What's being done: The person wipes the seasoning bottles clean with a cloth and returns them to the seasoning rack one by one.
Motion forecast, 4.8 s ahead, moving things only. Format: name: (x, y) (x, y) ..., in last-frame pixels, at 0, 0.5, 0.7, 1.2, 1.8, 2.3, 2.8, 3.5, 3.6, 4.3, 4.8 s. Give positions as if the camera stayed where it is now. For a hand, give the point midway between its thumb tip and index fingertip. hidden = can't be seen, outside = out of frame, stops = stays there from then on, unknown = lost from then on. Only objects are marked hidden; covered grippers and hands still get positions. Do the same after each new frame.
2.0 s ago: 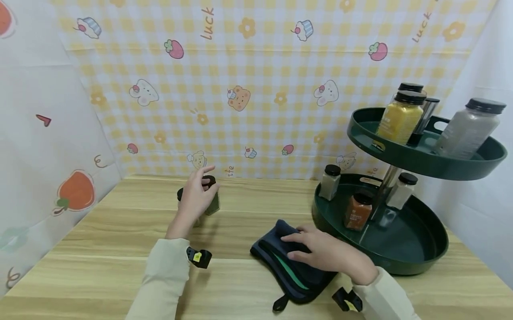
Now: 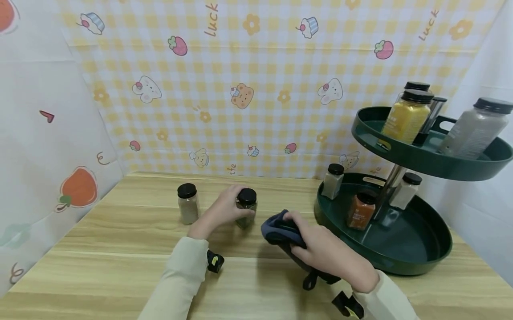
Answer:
green herb seasoning bottle with black cap: (246, 208) (267, 228) (268, 237) (262, 238) stops
dark blue-gray cleaning cloth: (290, 240) (302, 230) (299, 231) (294, 235) (299, 233) (289, 240) (297, 233) (296, 236) (297, 236) (290, 239) (294, 237)
left hand: (249, 203) (275, 231) (279, 244) (273, 244) stops
right hand: (283, 233) (294, 213) (288, 217) (286, 226) (296, 225) (284, 233) (288, 228) (294, 230) (295, 229) (290, 233) (292, 232)

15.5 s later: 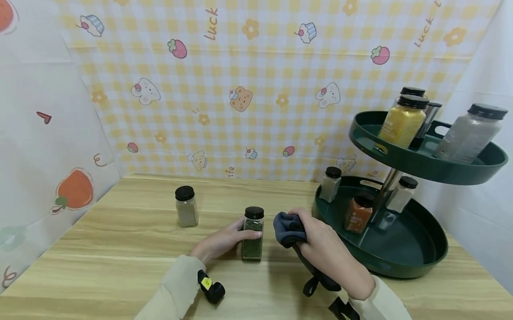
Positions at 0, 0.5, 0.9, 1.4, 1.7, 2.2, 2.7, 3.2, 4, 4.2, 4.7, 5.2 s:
green herb seasoning bottle with black cap: (252, 235) (259, 234) (266, 242) (268, 242) (266, 241) (267, 241) (260, 237) (268, 241) (269, 241) (266, 240) (267, 240) (258, 235)
dark blue-gray cleaning cloth: (293, 235) (291, 236) (282, 241) (295, 252) (282, 243) (292, 243) (276, 244) (294, 245) (296, 244) (285, 243) (291, 244) (278, 243)
left hand: (257, 225) (261, 231) (273, 246) stops
right hand: (289, 228) (288, 229) (279, 234) (293, 252) (280, 239) (298, 247) (274, 240) (299, 248) (303, 248) (288, 241) (296, 246) (278, 238)

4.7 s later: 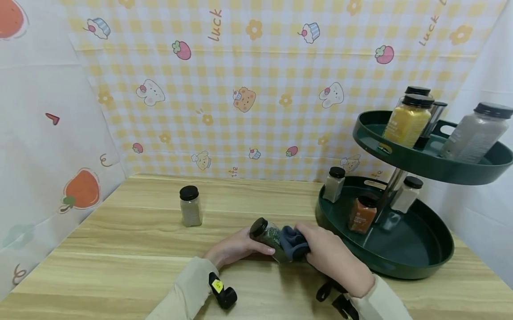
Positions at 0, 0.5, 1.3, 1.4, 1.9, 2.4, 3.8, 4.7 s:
green herb seasoning bottle with black cap: (271, 240) (262, 234) (266, 238) (263, 235) (271, 240) (261, 234) (272, 240) (271, 240)
dark blue-gray cleaning cloth: (295, 244) (282, 242) (286, 242) (282, 242) (295, 244) (281, 241) (298, 246) (296, 245)
right hand: (300, 246) (281, 237) (289, 240) (283, 239) (301, 247) (279, 237) (304, 250) (301, 248)

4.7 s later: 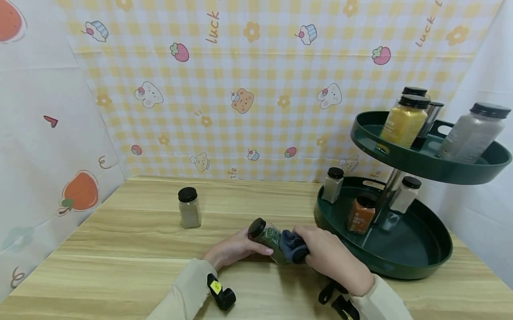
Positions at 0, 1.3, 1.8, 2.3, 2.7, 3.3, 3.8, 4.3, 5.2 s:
dark blue-gray cleaning cloth: (294, 246) (282, 243) (298, 250) (292, 243) (290, 245) (280, 242) (298, 252) (280, 242) (279, 243)
left hand: (274, 245) (273, 246) (270, 243) (266, 237) stops
right hand: (300, 249) (284, 241) (305, 254) (297, 246) (294, 247) (279, 239) (303, 255) (281, 240) (276, 239)

